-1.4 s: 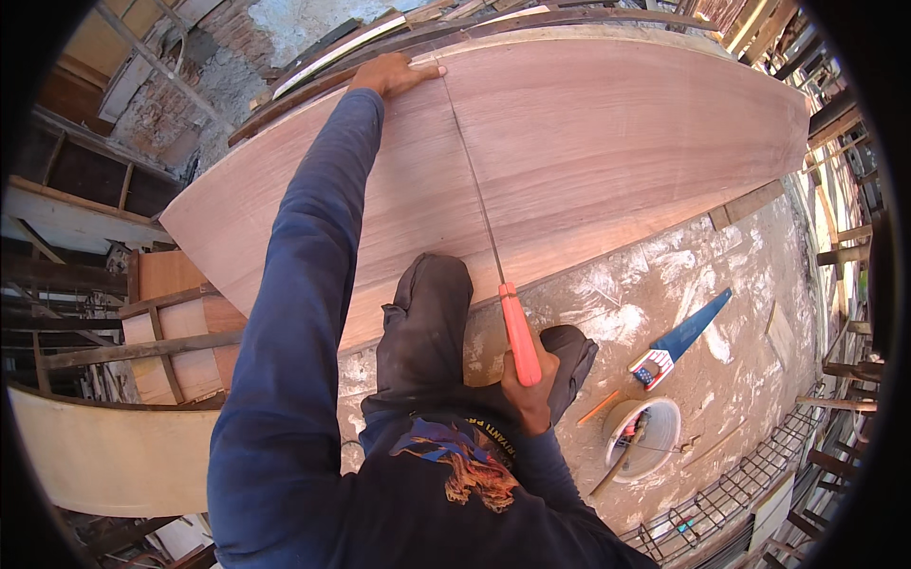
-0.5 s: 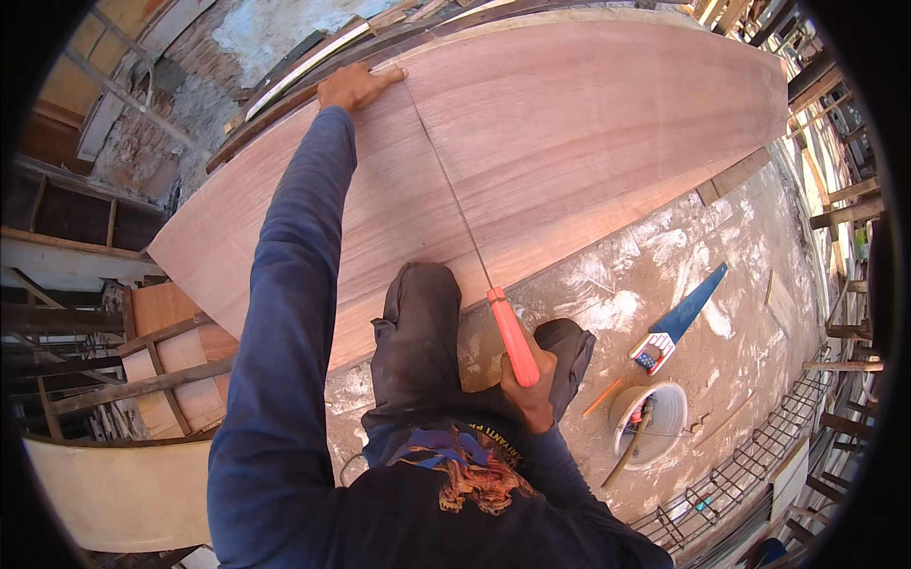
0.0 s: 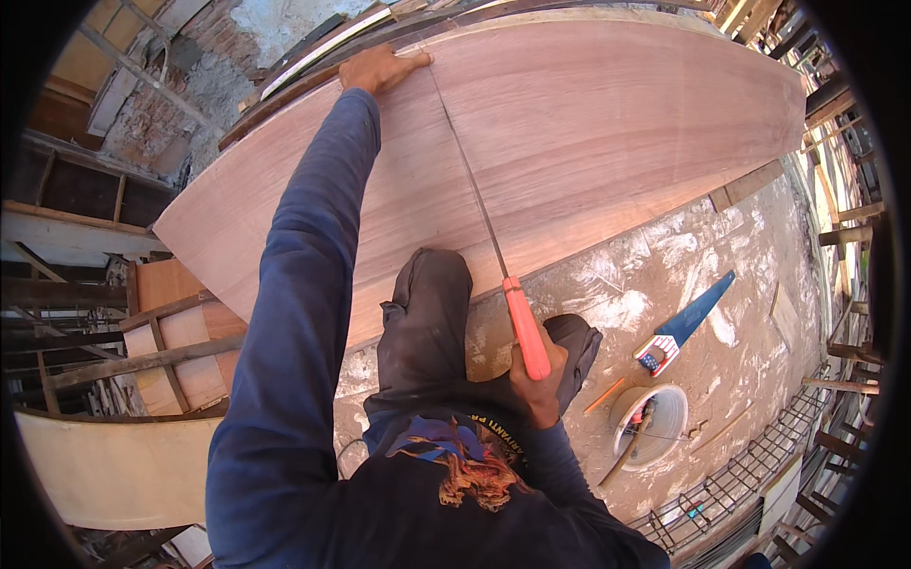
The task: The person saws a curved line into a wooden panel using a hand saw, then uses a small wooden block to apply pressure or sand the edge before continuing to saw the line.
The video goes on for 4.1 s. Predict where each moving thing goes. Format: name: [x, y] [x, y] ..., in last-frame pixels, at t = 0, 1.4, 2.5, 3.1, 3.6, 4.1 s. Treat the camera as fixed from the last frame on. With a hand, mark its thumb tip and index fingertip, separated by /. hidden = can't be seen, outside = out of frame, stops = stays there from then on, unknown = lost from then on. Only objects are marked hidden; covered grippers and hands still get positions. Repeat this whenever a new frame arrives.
hand saw with orange handle: [510, 282] [505, 264] [517, 294] [517, 277] [519, 301] [520, 305]
right hand: [519, 326]/[523, 292] [518, 319]/[520, 289] [528, 341]/[530, 313] [529, 327]/[530, 302] [530, 347]/[533, 323] [529, 349]/[531, 326]

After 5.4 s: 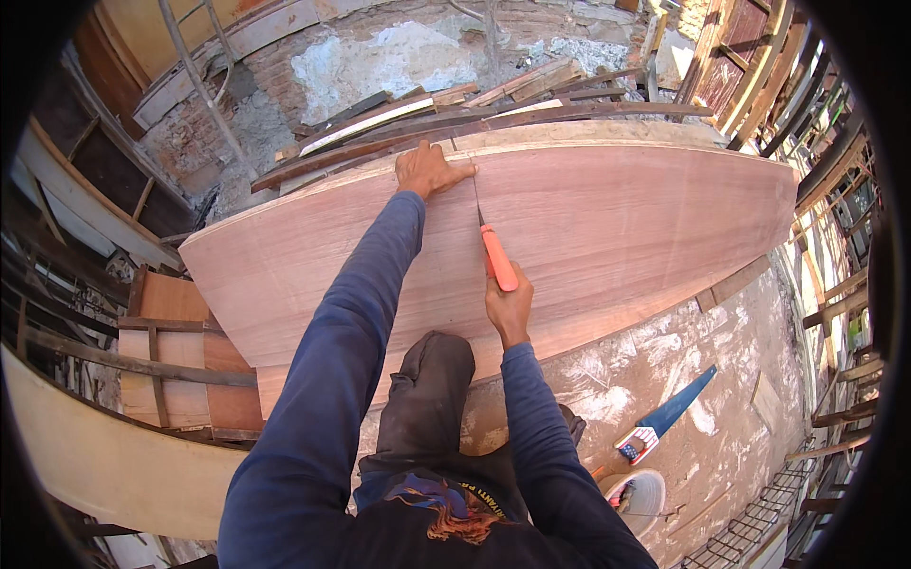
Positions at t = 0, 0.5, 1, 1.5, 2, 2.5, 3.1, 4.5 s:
hand saw with orange handle: [485, 232] [488, 244] [502, 289] [515, 324] [525, 396] [521, 398] [521, 361] [488, 256]
right hand: [497, 279]/[499, 270] [497, 295]/[500, 288] [513, 337]/[513, 323] [522, 368]/[525, 352] [528, 428]/[531, 415] [528, 440]/[532, 418] [523, 394]/[526, 374] [496, 304]/[500, 291]

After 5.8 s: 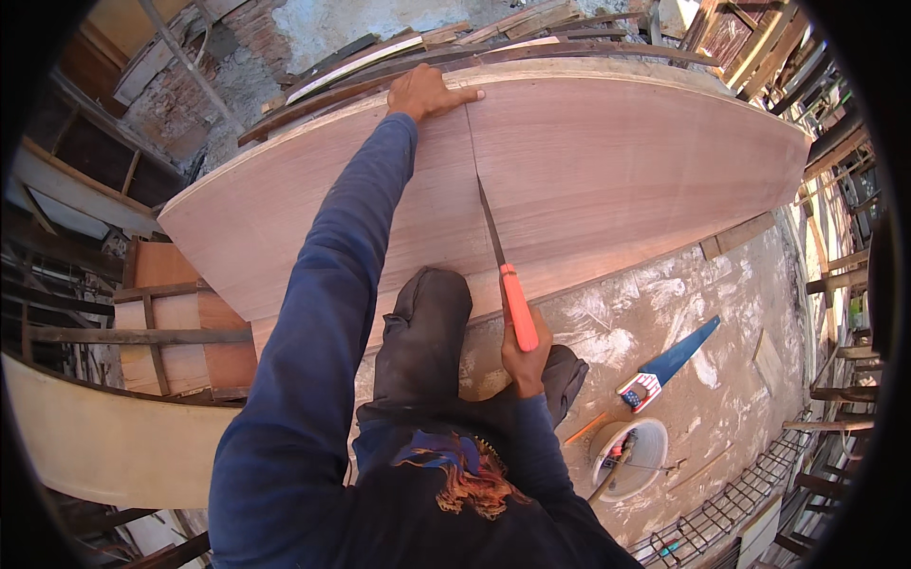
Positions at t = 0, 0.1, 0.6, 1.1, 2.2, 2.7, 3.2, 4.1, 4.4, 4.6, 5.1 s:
hand saw with orange handle: [505, 267] [520, 341] [513, 321] [508, 292] [512, 329] [505, 290] [502, 271] [481, 185] [517, 348] [486, 210] [497, 249]
right hand: [514, 328]/[517, 306] [527, 382]/[530, 367] [518, 375]/[523, 353] [512, 341]/[516, 328] [515, 379]/[522, 356] [512, 344]/[514, 329] [510, 326]/[514, 302] [491, 235]/[494, 219] [521, 390]/[526, 374] [498, 259]/[500, 249] [507, 298]/[508, 284]

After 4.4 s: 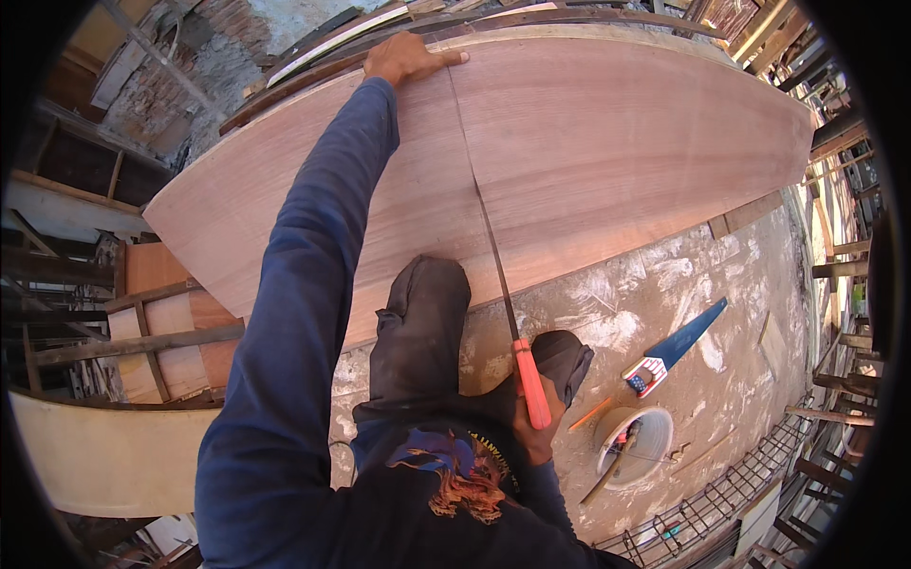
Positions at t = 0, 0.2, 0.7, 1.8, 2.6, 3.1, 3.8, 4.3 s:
hand saw with orange handle: [520, 343] [483, 193] [496, 236] [494, 241] [501, 270] [491, 227] [518, 354] [510, 310]
right hand: [524, 388]/[529, 371] [497, 248]/[499, 237] [508, 290]/[509, 274] [505, 290]/[507, 281] [511, 329]/[516, 306] [502, 288]/[506, 272] [523, 399]/[531, 375] [516, 362]/[521, 344]

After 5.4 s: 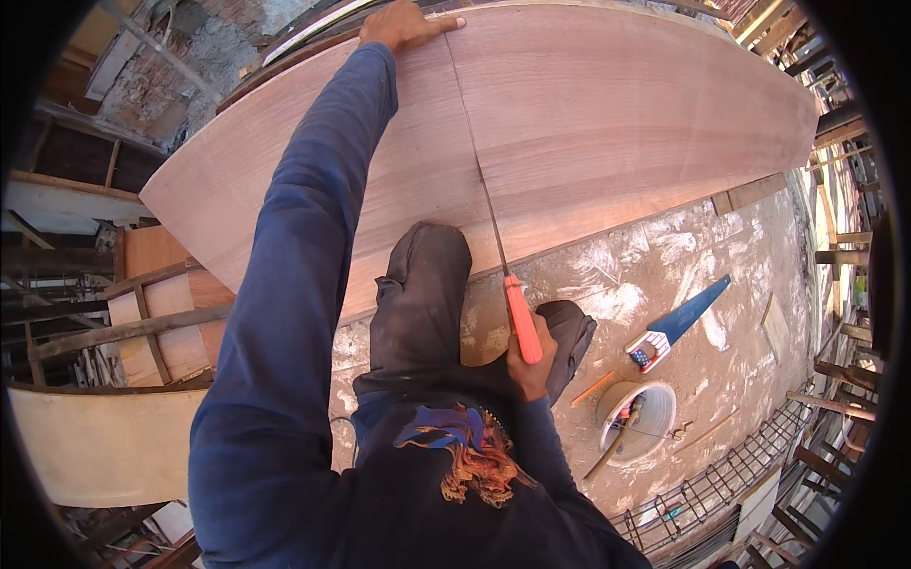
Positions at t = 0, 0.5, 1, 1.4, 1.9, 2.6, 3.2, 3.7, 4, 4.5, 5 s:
hand saw with orange handle: [510, 279] [501, 223] [491, 188] [487, 176] [497, 227] [491, 177] [504, 189] [509, 193] [498, 190] [512, 297] [503, 255]
left hand: [462, 18]/[412, 15] [465, 21]/[413, 21] [471, 25]/[418, 19] [467, 24]/[415, 17] [466, 28]/[413, 16] [471, 28]/[422, 28] [489, 33]/[444, 23] [493, 35]/[445, 23] [489, 35]/[444, 30] [467, 34]/[422, 31] [472, 28]/[420, 30]
right hand: [519, 336]/[523, 313] [512, 281]/[516, 269] [504, 246]/[507, 230] [500, 229]/[502, 216] [508, 288]/[510, 265] [501, 214]/[504, 209] [516, 228]/[516, 210] [517, 232]/[519, 219] [497, 239]/[504, 225] [520, 355]/[527, 328] [509, 313]/[512, 298]

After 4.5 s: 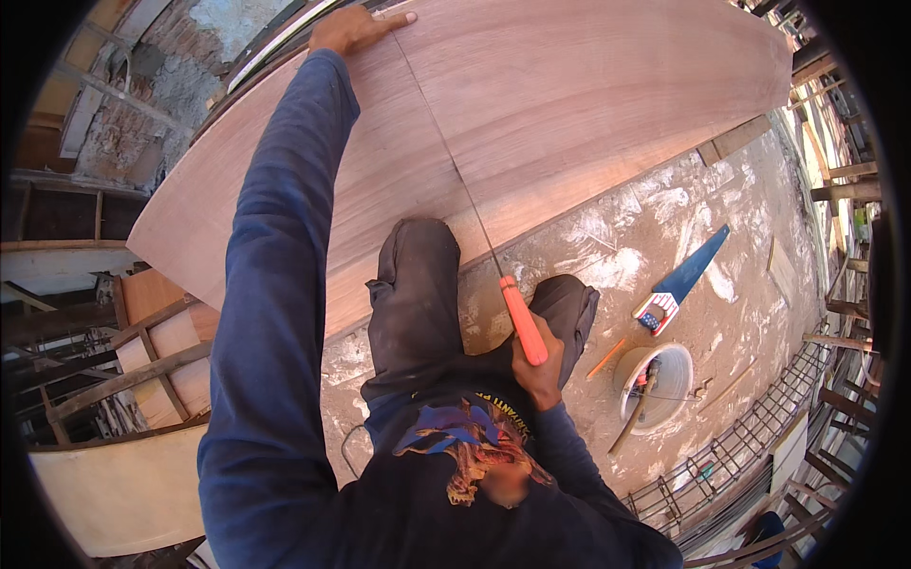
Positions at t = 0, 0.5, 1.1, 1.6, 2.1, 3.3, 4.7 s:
hand saw with orange handle: [505, 280] [490, 239] [507, 279] [500, 263] [468, 163] [484, 184] [481, 194]
left hand: [415, 25]/[371, 30] [418, 18]/[368, 30] [418, 22]/[374, 25] [415, 23]/[371, 27] [431, 26]/[379, 32] [477, 49]/[417, 28] [482, 48]/[411, 15]
right hand: [522, 338]/[525, 310] [505, 297]/[506, 281] [523, 337]/[526, 307] [520, 321]/[519, 303] [487, 217]/[487, 206] [467, 212]/[465, 196] [451, 213]/[448, 195]

